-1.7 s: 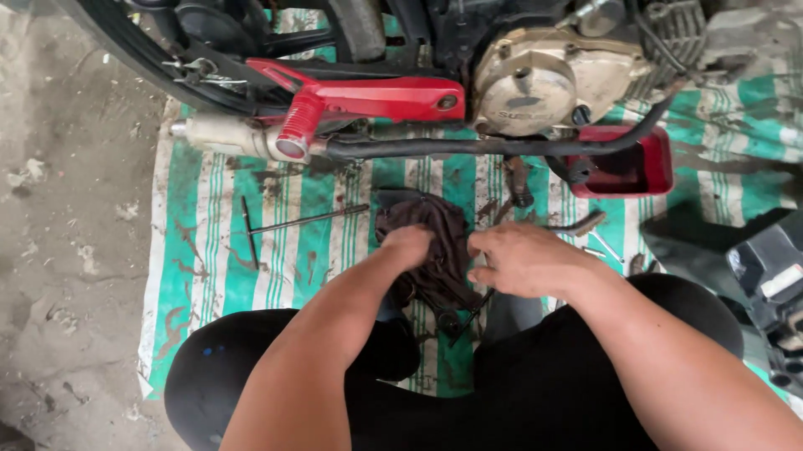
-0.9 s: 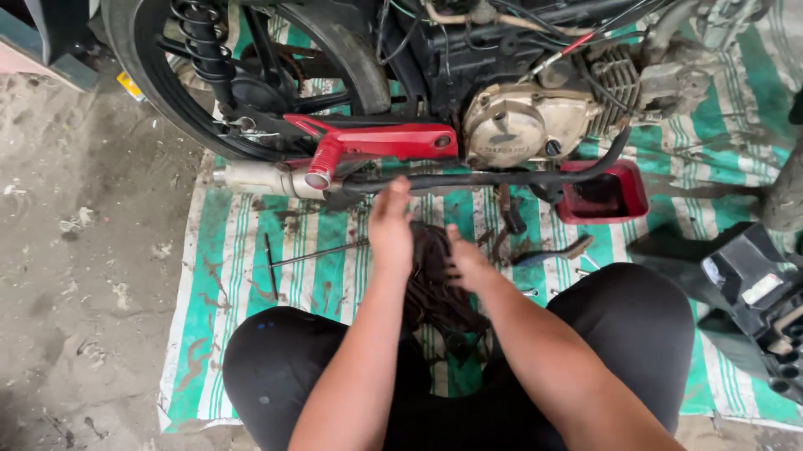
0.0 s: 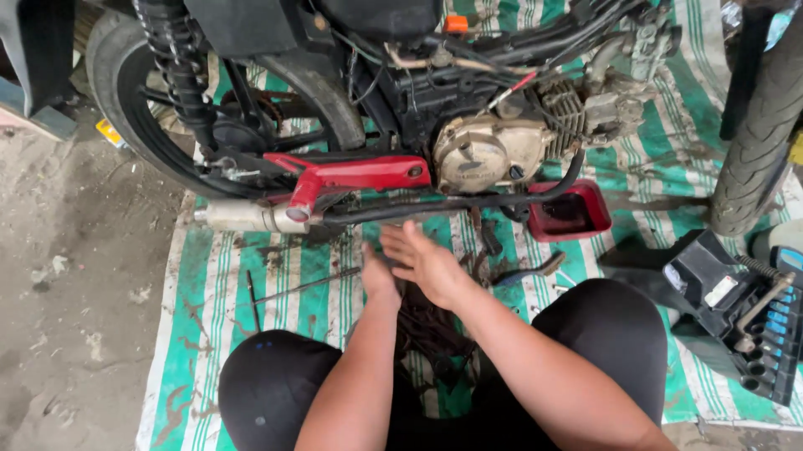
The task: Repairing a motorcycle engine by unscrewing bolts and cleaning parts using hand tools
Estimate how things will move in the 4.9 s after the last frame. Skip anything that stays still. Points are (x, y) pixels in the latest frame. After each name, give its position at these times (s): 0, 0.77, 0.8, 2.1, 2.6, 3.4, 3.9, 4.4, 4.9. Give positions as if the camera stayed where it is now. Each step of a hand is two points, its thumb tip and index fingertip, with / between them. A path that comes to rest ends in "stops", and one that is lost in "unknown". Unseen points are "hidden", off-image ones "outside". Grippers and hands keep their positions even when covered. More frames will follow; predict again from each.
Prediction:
left hand: (376, 229)/(393, 237) (428, 161)/(412, 190) (429, 161)/(416, 189) (450, 153)/(442, 182) stops
right hand: (405, 220)/(386, 229) (538, 147)/(539, 175) (539, 146)/(539, 174) (525, 115)/(539, 158) (526, 125)/(544, 163) stops

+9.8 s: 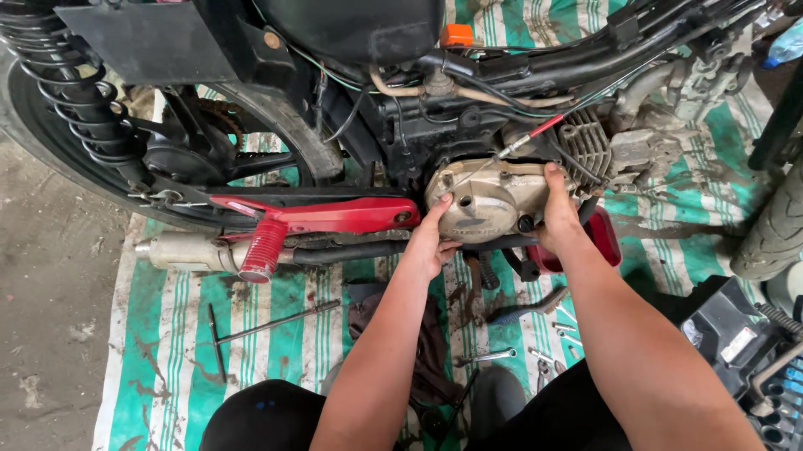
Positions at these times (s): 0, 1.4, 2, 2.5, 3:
right hand: (548, 157)/(559, 190) (539, 152)/(553, 187) (534, 149)/(552, 184) (536, 152)/(556, 185) (543, 152)/(557, 185)

